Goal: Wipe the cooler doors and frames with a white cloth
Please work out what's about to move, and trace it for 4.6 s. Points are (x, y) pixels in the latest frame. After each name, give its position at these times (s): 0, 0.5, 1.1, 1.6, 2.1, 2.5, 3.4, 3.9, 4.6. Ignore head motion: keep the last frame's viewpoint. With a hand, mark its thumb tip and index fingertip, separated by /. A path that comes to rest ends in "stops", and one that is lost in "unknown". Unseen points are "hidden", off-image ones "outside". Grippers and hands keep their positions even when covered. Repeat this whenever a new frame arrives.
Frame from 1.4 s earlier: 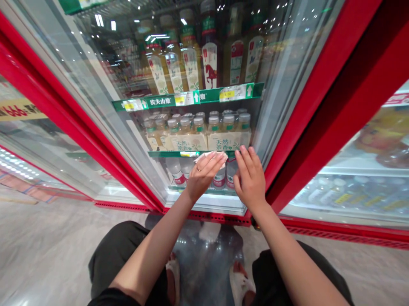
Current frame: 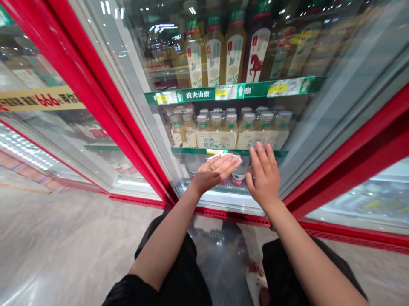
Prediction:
white cloth: (224, 160) (207, 157) (196, 153) (197, 155) (200, 155) (194, 158) (190, 157) (183, 153) (171, 154)
left hand: (225, 168)/(240, 163) (210, 165)/(222, 156) (200, 161)/(210, 150) (200, 162)/(209, 151) (204, 163)/(214, 153) (198, 163)/(207, 154) (195, 167)/(203, 159) (185, 161)/(192, 148) (172, 160)/(180, 148)
right hand: (250, 168)/(252, 149) (230, 167)/(226, 150) (229, 170)/(223, 153) (228, 170)/(223, 153) (227, 169)/(223, 153) (227, 169)/(223, 153) (206, 172)/(200, 155) (199, 172)/(196, 155) (197, 171)/(189, 154)

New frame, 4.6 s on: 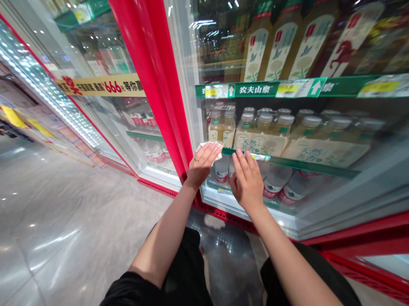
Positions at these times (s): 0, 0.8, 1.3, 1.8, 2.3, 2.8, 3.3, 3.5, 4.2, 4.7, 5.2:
white cloth: (210, 150) (202, 141) (196, 148) (200, 153) (203, 156) (205, 159) (213, 161) (221, 157) (223, 159) (225, 161) (235, 165)
left hand: (207, 157)/(221, 146) (201, 151)/(204, 132) (197, 155)/(197, 139) (201, 159)/(200, 144) (204, 163)/(202, 148) (208, 165)/(205, 152) (218, 167)/(215, 154) (223, 165)/(226, 152) (226, 168)/(229, 155) (228, 168)/(235, 155) (238, 172)/(249, 161)
right hand: (235, 174)/(236, 155) (227, 173)/(229, 155) (230, 174)/(230, 156) (232, 174)/(230, 156) (233, 176)/(231, 158) (244, 178)/(243, 161) (253, 183)/(251, 165) (255, 183)/(253, 166) (262, 183)/(263, 166) (265, 183)/(267, 166) (270, 184)/(272, 166)

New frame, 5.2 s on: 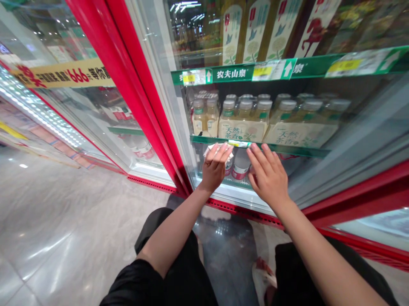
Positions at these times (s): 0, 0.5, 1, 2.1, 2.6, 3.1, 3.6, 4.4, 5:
white cloth: (219, 153) (225, 154) (227, 154) (242, 157) (245, 158) (240, 154) (241, 152) (253, 152) (256, 157)
left hand: (222, 160)/(231, 148) (228, 163)/(239, 153) (229, 162)/(243, 153) (246, 167)/(262, 161) (248, 168)/(265, 164) (243, 164)/(262, 157) (246, 163)/(263, 157) (256, 161)/(275, 151) (257, 164)/(274, 152)
right hand: (251, 168)/(250, 150) (255, 169)/(254, 150) (257, 170)/(257, 152) (275, 175)/(278, 158) (282, 175)/(284, 158) (280, 175)/(283, 159) (281, 176)/(284, 157) (299, 181)/(310, 165) (319, 182)/(342, 163)

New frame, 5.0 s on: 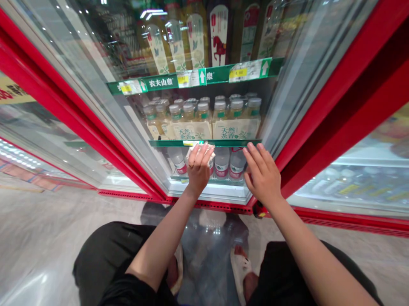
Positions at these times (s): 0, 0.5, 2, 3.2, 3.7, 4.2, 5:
white cloth: (201, 154) (208, 152) (218, 147) (234, 148) (244, 143) (247, 139) (264, 142)
left hand: (204, 160)/(211, 147) (211, 159)/(222, 148) (220, 156)/(234, 144) (237, 160)/(254, 150) (246, 156)/(266, 146) (248, 155)/(269, 142) (264, 157)/(288, 147)
right hand: (247, 168)/(247, 150) (248, 167)/(249, 149) (260, 166)/(263, 146) (270, 167)/(269, 142) (274, 165)/(278, 140) (272, 163)/(278, 139) (293, 167)/(302, 142)

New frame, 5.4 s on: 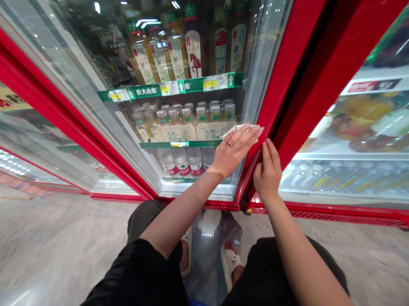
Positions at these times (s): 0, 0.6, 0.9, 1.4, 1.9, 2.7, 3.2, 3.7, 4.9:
white cloth: (240, 132) (244, 139) (238, 135) (232, 139) (241, 142) (229, 155) (217, 151) (207, 148) (210, 159)
left hand: (241, 146)/(259, 133) (247, 151)/(264, 142) (242, 147)/(255, 134) (237, 150)/(248, 140) (243, 154)/(259, 144) (232, 164)/(245, 158) (221, 160)/(232, 151) (211, 158)/(221, 149) (210, 170)/(223, 166)
right hand: (261, 161)/(263, 141) (263, 161)/(262, 143) (262, 161)/(262, 143) (259, 162)/(260, 145) (268, 161)/(266, 142) (266, 162)/(264, 144) (254, 165)/(249, 148) (241, 164)/(234, 148) (226, 165)/(221, 149)

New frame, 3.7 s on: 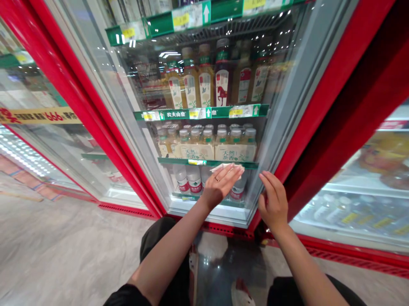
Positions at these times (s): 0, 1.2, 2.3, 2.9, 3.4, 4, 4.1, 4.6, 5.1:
white cloth: (227, 170) (228, 180) (196, 170) (194, 173) (192, 175) (178, 169) (169, 165) (157, 166) (147, 165)
left hand: (230, 180)/(242, 172) (228, 192)/(242, 190) (199, 180)/(211, 174) (197, 182)/(207, 176) (194, 184)/(204, 179) (181, 177)/(189, 168) (173, 173)/(176, 161) (158, 173)/(158, 157) (150, 173)/(143, 158)
right hand: (264, 191)/(260, 175) (248, 190)/(245, 173) (231, 182)/(228, 163) (223, 188)/(214, 173) (210, 188)/(202, 173) (199, 188)/(190, 173) (197, 188)/(187, 173) (187, 189)/(175, 175) (182, 189)/(169, 174)

